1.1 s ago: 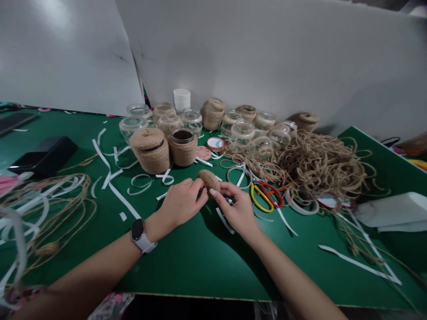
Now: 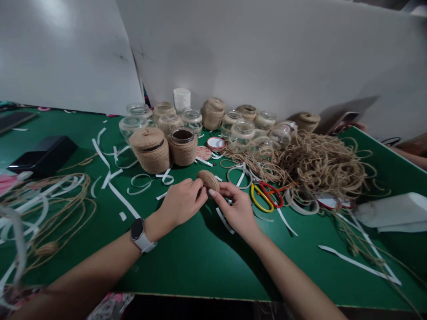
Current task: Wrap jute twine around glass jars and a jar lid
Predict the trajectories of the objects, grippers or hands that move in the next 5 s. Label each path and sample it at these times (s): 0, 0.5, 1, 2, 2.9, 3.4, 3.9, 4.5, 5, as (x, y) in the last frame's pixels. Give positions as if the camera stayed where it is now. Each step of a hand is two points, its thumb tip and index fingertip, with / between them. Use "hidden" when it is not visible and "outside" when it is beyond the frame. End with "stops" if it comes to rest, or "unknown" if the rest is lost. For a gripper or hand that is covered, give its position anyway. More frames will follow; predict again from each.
jute-wrapped jar lid: (208, 182) (208, 182) (210, 186) (203, 179) (212, 164) (211, 163) (219, 163) (215, 163) (215, 164)
left hand: (204, 188)/(199, 194) (203, 187)/(199, 194) (209, 185)/(200, 166) (210, 180)/(200, 176) (216, 162)/(213, 160) (212, 161)/(209, 159) (214, 169)/(211, 165) (212, 169)/(209, 174) (210, 168)/(210, 172)
right hand: (211, 192)/(209, 188) (211, 191)/(209, 188) (216, 187)/(214, 186) (212, 187)/(212, 187) (221, 160)/(219, 160) (215, 162)/(215, 162) (227, 158)/(224, 165) (220, 162)/(217, 166) (219, 162)/(216, 167)

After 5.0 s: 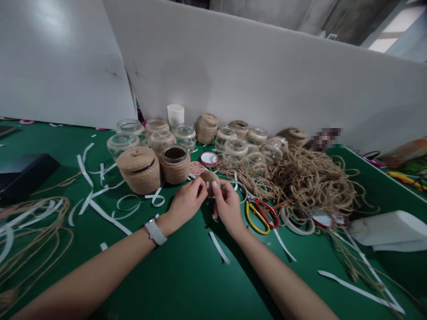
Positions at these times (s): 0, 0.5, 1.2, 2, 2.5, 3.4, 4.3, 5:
left hand: (205, 187)/(204, 192) (206, 187)/(204, 192) (206, 187)/(204, 193) (207, 188)/(204, 192) (207, 189)/(204, 194) (206, 187)/(202, 193) (205, 187)/(202, 194) (207, 186)/(201, 177)
right hand: (213, 183)/(211, 186) (213, 183)/(210, 186) (213, 183)/(210, 186) (214, 181)/(212, 186) (213, 182)/(210, 187) (208, 189)/(208, 185) (207, 190)/(206, 186) (218, 183)/(215, 181)

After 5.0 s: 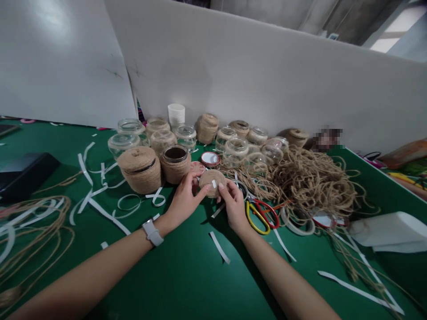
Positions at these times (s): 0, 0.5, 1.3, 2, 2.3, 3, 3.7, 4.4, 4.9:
left hand: (208, 186)/(202, 177) (213, 188)/(205, 192) (212, 187)/(204, 191) (210, 184)/(208, 191) (209, 180)/(204, 190) (210, 183)/(207, 185) (212, 187)/(207, 185) (208, 185)/(201, 177) (206, 186)/(202, 185)
right hand: (219, 183)/(216, 181) (214, 186)/(212, 183) (214, 185)/(212, 181) (212, 185)/(210, 182) (213, 184)/(214, 182) (210, 189)/(210, 183) (214, 184)/(215, 178) stops

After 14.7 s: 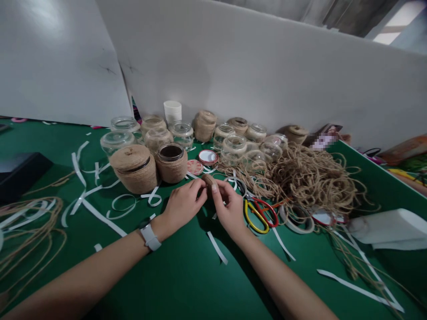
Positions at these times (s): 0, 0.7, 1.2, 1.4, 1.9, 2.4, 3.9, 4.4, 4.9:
right hand: (214, 187)/(210, 182) (211, 190)/(206, 184) (207, 193)/(203, 185) (206, 193)/(203, 186) (207, 192)/(206, 187) (208, 189)/(210, 185) (211, 186)/(210, 181) (209, 189)/(208, 181) (209, 190)/(207, 180)

